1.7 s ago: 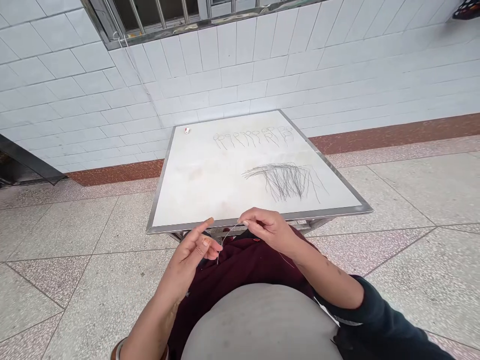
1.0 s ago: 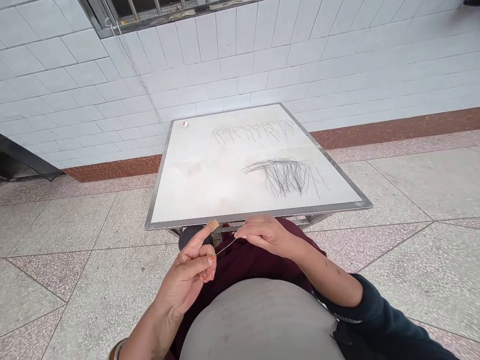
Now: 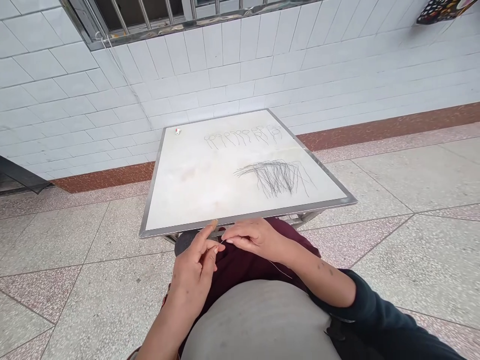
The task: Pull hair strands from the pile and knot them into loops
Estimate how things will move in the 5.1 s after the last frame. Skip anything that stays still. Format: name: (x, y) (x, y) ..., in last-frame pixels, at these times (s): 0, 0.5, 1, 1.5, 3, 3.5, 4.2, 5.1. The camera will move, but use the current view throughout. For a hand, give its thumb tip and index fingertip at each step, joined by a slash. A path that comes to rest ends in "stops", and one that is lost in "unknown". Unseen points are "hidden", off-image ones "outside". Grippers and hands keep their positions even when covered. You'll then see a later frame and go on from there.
thin hair strand: (224, 242) (227, 248) (226, 246) (225, 249) (225, 234) (231, 231) (226, 240) (223, 230)
left hand: (217, 248)/(215, 224) (219, 251)/(216, 224) (217, 253)/(216, 225) (218, 256)/(217, 227) (215, 248)/(218, 222) (209, 243)/(204, 218) (220, 234)/(218, 213) (221, 227)/(217, 210)
right hand: (231, 239)/(223, 242) (232, 245)/(227, 252) (233, 245)/(228, 251) (232, 247)/(226, 253) (233, 236)/(228, 240) (233, 228)/(230, 232) (228, 243)/(227, 236) (231, 235)/(226, 241)

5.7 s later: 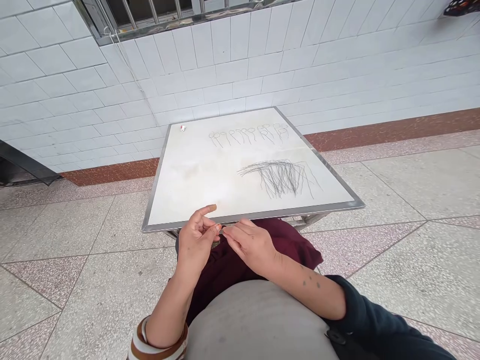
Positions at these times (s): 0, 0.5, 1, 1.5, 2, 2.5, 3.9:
thin hair strand: (222, 229) (221, 233) (221, 233) (216, 233) (215, 222) (217, 220) (219, 220)
left hand: (220, 225)/(215, 207) (219, 223)/(211, 205) (221, 225)/(217, 208) (198, 212)/(193, 198) (207, 212)/(202, 197) (217, 211)/(214, 198) (219, 211)/(218, 200)
right hand: (229, 234)/(225, 241) (227, 237)/(220, 238) (223, 236)/(219, 240) (226, 243)/(229, 253) (223, 226)/(220, 227) (221, 224)/(215, 227) (224, 225)/(215, 224)

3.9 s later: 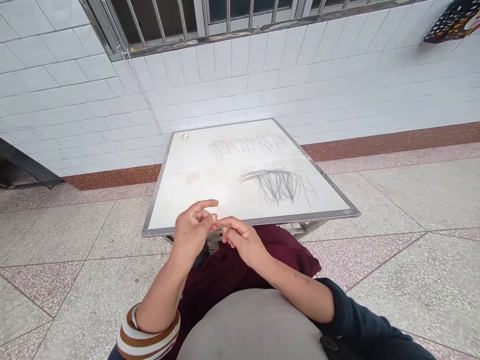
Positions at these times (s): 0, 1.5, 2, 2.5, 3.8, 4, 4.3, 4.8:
thin hair strand: (219, 223) (239, 209) (259, 182) hidden hidden hidden hidden hidden
thin hair strand: hidden hidden hidden hidden (213, 145) (213, 145) (208, 154) (200, 168)
left hand: (219, 214)/(218, 204) (194, 206)/(191, 198) (207, 222)/(205, 219) (203, 219)/(202, 215) (180, 219)/(181, 210) stops
right hand: (224, 228)/(215, 227) (240, 210)/(239, 214) (257, 185)/(258, 186) (247, 194)/(245, 189) (215, 168)/(213, 167) (213, 158)/(215, 155) (212, 156)/(215, 155) (209, 176)/(209, 176)

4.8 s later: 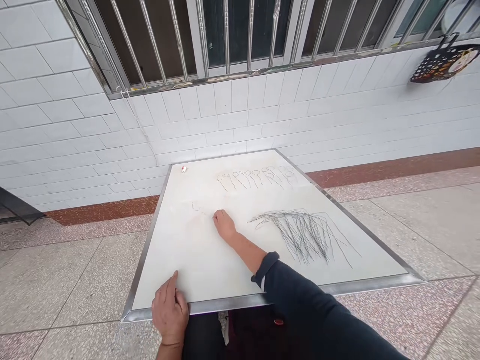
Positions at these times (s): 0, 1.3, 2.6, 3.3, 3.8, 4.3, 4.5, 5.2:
thin hair strand: (204, 211) outside outside outside outside outside outside outside
left hand: (178, 289)/(178, 273) outside/(210, 319) outside outside outside/(249, 348) outside/(251, 352) outside/(251, 357) outside
right hand: (214, 219)/(214, 219) (240, 353)/(235, 344) outside (286, 341)/(269, 344) outside outside outside (277, 348)/(263, 356)

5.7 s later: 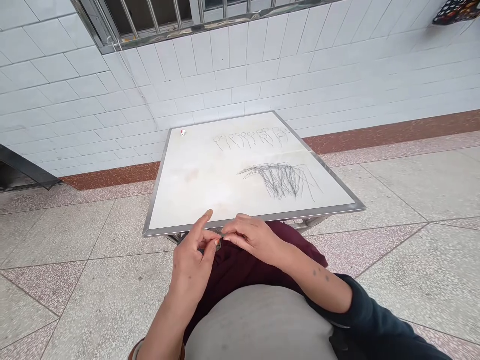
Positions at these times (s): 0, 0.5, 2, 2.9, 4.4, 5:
thin hair strand: (222, 237) (224, 234) (220, 239) (217, 235) (220, 233) (231, 244)
left hand: (219, 240)/(212, 214) (221, 238)/(213, 213) (218, 230)/(217, 216) (216, 231)/(210, 214) (220, 228)/(212, 215) (228, 236)/(221, 221)
right hand: (227, 237)/(224, 236) (230, 233)/(228, 237) (221, 239)/(225, 238) (223, 239)/(218, 240) (230, 235)/(223, 237) (240, 243)/(232, 245)

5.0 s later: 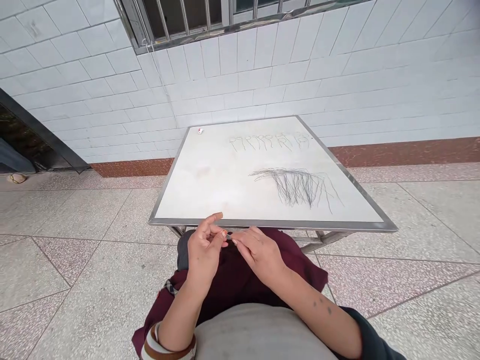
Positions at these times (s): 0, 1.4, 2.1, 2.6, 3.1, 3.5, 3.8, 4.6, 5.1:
thin hair strand: (229, 239) (243, 214) (271, 176) hidden hidden hidden hidden hidden hidden
looped hair strand: hidden (232, 140) (232, 140) (232, 140) (232, 140) (232, 143) (226, 150) (208, 223) (217, 205)
left hand: (226, 230)/(222, 215) (229, 195)/(227, 182) (202, 199)/(200, 192) (202, 200)/(201, 192) (205, 203)/(205, 194) (207, 205)/(207, 194) (206, 203)/(204, 193) (191, 201)/(189, 197) (213, 210)/(199, 199)
right hand: (238, 239)/(230, 241) (249, 215)/(245, 216) (275, 183)/(271, 185) (255, 195)/(249, 193) (229, 168)/(229, 167) (234, 150)/(238, 148) (229, 155)/(233, 154) (213, 223)/(210, 225) (221, 216)/(217, 217)

